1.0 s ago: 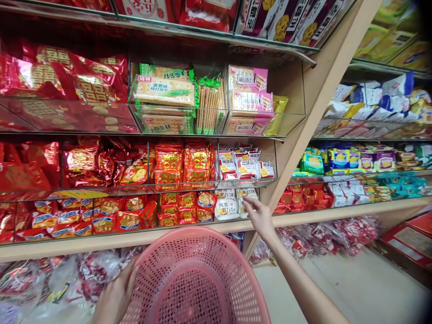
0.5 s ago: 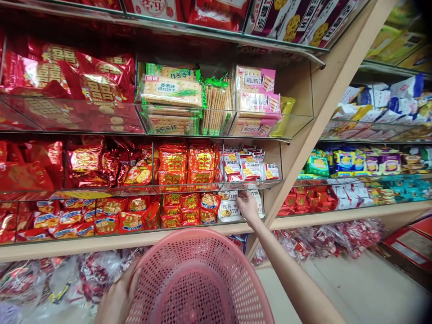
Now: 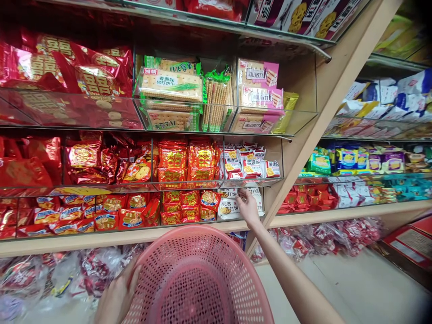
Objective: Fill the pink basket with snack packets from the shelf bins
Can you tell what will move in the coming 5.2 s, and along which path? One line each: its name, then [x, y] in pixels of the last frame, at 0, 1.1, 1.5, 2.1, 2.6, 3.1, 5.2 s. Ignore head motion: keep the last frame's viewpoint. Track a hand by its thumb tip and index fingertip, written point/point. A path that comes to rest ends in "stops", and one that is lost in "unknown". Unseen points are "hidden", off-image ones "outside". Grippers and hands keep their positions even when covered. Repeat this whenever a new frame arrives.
white soda cracker packet: [229, 193] [232, 196] [234, 199] [255, 218] [185, 276] stops
white soda cracker packet: [254, 192] [254, 192] [254, 192] [254, 192] [254, 192] [254, 192] [245, 193]
left hand: [137, 267]/[139, 254] [137, 268]/[138, 254] [137, 269]/[138, 256] [138, 270]/[138, 255] [140, 275]/[140, 260] [140, 276]/[140, 261] unknown
right hand: [237, 196]/[237, 190] [238, 195]/[240, 191] [240, 196]/[243, 197] [267, 219]/[271, 220] [194, 265]/[202, 265] [197, 266]/[203, 269] [239, 193]/[254, 188]

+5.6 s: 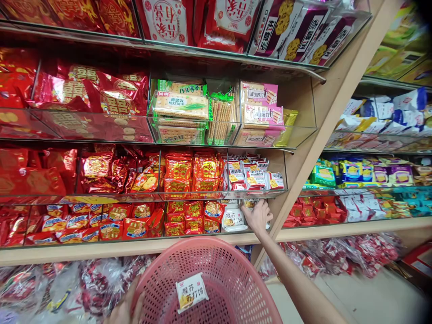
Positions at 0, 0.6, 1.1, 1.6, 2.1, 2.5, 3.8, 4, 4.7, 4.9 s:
white soda cracker packet: [250, 204] [249, 205] [238, 210] [242, 211] [249, 211] [242, 245] [196, 293] [194, 295] [194, 295] [189, 296]
red biscuit packet: [214, 210] [214, 210] [214, 210] [214, 210] [214, 210] [214, 210] [214, 210] [214, 210] [214, 210] [212, 229]
right hand: [244, 204]/[256, 201] [243, 207]/[256, 198] [237, 217]/[246, 201] [240, 218]/[249, 202] [243, 221]/[258, 206] [238, 264]/[254, 238] [200, 299]/[205, 269] [202, 298]/[204, 274] [217, 247]/[218, 245] [220, 230]/[221, 236]

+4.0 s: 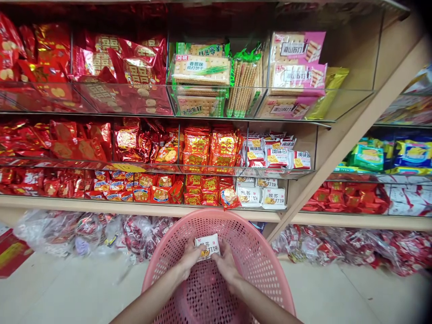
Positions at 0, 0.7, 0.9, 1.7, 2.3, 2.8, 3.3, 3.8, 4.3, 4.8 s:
white soda cracker packet: [207, 247] [207, 243] [202, 241] [198, 244] [198, 244] [198, 244] [198, 244] [209, 245] [207, 244] [213, 247]
red biscuit packet: [229, 198] [229, 198] [229, 198] [242, 207] [214, 248] [213, 265] [212, 242] [238, 239] [234, 247] [241, 253]
left hand: [206, 247]/[203, 239] [199, 245]/[195, 236] [196, 252]/[191, 241] [201, 262]/[200, 254] [203, 231]/[209, 230] [203, 251]/[201, 261] [203, 229]/[200, 237] [208, 265]/[213, 234] [202, 259]/[211, 231] [210, 263]/[219, 233]
right hand: [214, 254]/[217, 238] [229, 217]/[231, 216] [233, 202]/[234, 208] [250, 212]/[248, 216] [227, 244]/[225, 253] [224, 258]/[227, 270] [224, 235]/[228, 247] [245, 236]/[248, 247] [241, 240]/[242, 251] [247, 244]/[251, 256]

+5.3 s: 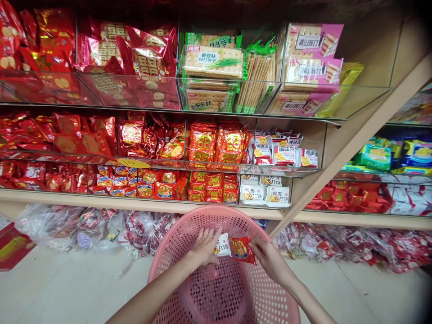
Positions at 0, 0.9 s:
white soda cracker packet: [222, 245] [213, 249]
red biscuit packet: [242, 249] [196, 261]
left hand: [216, 265]/[220, 227] [194, 278]/[198, 249]
right hand: [249, 241]/[253, 253] [214, 243]/[216, 251]

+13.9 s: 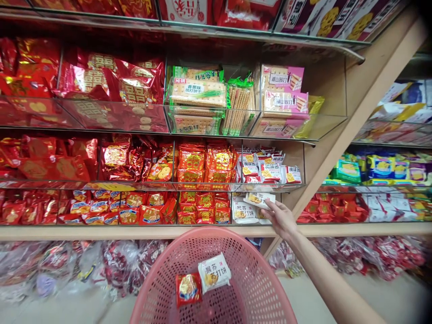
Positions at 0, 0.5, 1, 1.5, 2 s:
white soda cracker packet: [260, 200] [226, 256] [220, 262] stops
right hand: [263, 199]/[269, 200] [235, 254]/[237, 243] [228, 261]/[230, 249] [227, 264]/[227, 247] [237, 251]/[235, 247]

